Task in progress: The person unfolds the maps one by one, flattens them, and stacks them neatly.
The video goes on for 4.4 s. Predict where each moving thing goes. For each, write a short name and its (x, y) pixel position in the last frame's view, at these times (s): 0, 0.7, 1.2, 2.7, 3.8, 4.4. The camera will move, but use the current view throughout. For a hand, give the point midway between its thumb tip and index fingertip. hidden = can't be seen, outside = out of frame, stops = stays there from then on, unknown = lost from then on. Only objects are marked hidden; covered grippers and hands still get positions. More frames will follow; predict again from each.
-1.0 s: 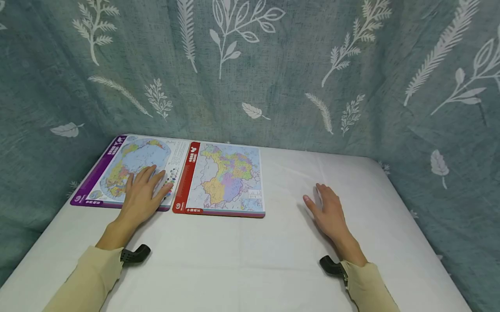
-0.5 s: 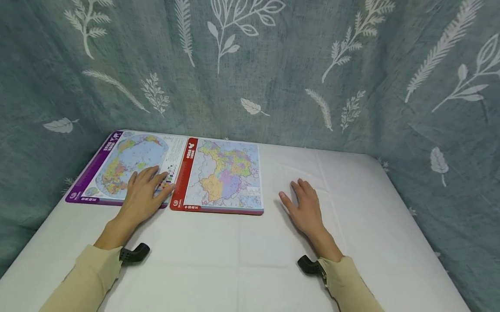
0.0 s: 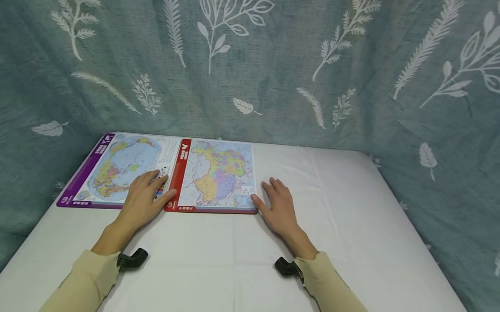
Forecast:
red-bordered folding China map: (214, 175) (213, 175) (215, 174) (224, 172) (228, 172) (236, 173)
right hand: (264, 190) (256, 193) (256, 192) (276, 191) (291, 190) (301, 191)

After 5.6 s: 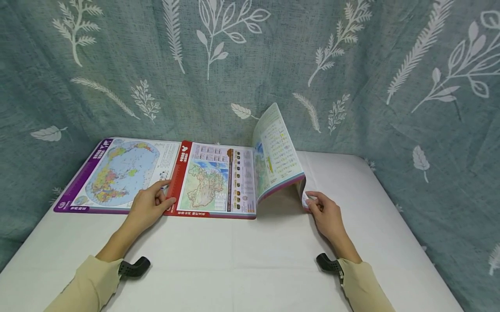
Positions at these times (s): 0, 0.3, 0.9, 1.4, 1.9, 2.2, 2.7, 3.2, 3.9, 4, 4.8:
red-bordered folding China map: (248, 175) (252, 175) (258, 173) (264, 173) (272, 174) (276, 174) (282, 178) (285, 182) (289, 184) (289, 184) (285, 184)
right hand: (311, 195) (316, 196) (329, 198) (346, 199) (364, 201) (375, 202) (390, 206) (401, 210) (405, 215) (403, 214) (338, 190)

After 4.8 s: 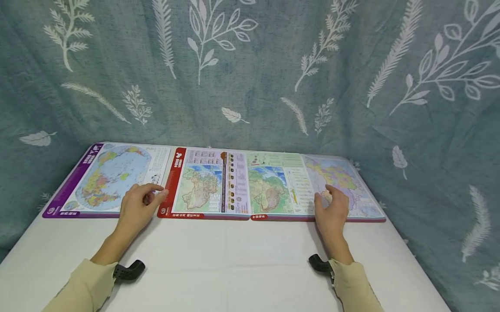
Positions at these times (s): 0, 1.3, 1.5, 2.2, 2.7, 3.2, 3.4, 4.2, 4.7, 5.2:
purple-bordered folding world map: (109, 179) (109, 179) (109, 179) (109, 179) (112, 179) (110, 179) (111, 179) (117, 179) (118, 178) (122, 180)
left hand: (175, 190) (145, 186) (136, 185) (96, 186) (68, 191) (66, 192) (67, 192) (79, 189) (81, 190) (85, 191)
right hand: (325, 189) (225, 187) (212, 189) (184, 193) (160, 198) (155, 199) (156, 199) (162, 196) (163, 196) (167, 198)

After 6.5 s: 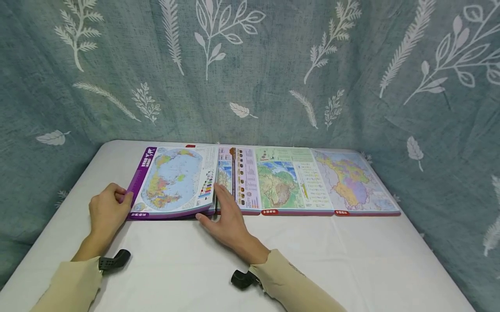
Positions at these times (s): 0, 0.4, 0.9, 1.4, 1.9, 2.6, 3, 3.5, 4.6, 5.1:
purple-bordered folding world map: (174, 180) (187, 181) (197, 180) (205, 179) (212, 177) (218, 175) stops
left hand: (138, 192) (152, 195) (165, 196) (174, 195) (182, 192) (186, 189) (186, 190) stops
right hand: (214, 197) (227, 197) (239, 196) (246, 194) (251, 192) (256, 193) (257, 194) (260, 191) (261, 191) (265, 187)

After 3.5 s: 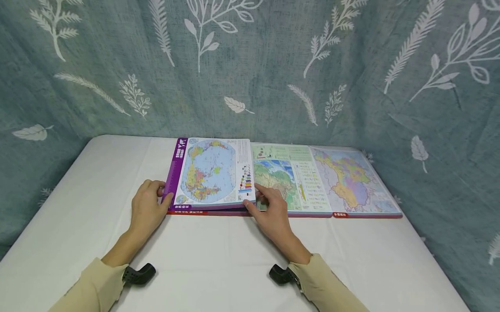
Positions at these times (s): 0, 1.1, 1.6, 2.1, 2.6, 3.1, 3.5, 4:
purple-bordered folding world map: (210, 172) (209, 173) (212, 171) (213, 169) (215, 168) (219, 168) (225, 167) (235, 168)
right hand: (255, 192) (256, 192) (261, 187) (262, 191) (264, 192) (272, 192) (283, 191) (297, 190)

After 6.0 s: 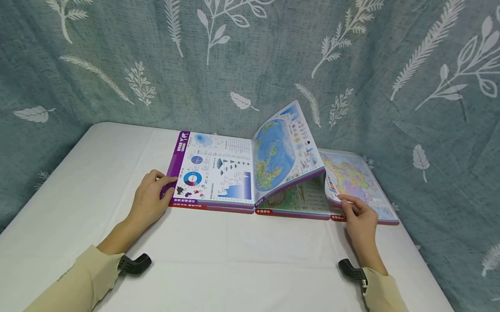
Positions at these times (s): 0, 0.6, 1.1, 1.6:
purple-bordered folding world map: (263, 165) (270, 166) (275, 167) (278, 168)
right hand: (343, 196) (360, 199) (371, 200) (374, 201)

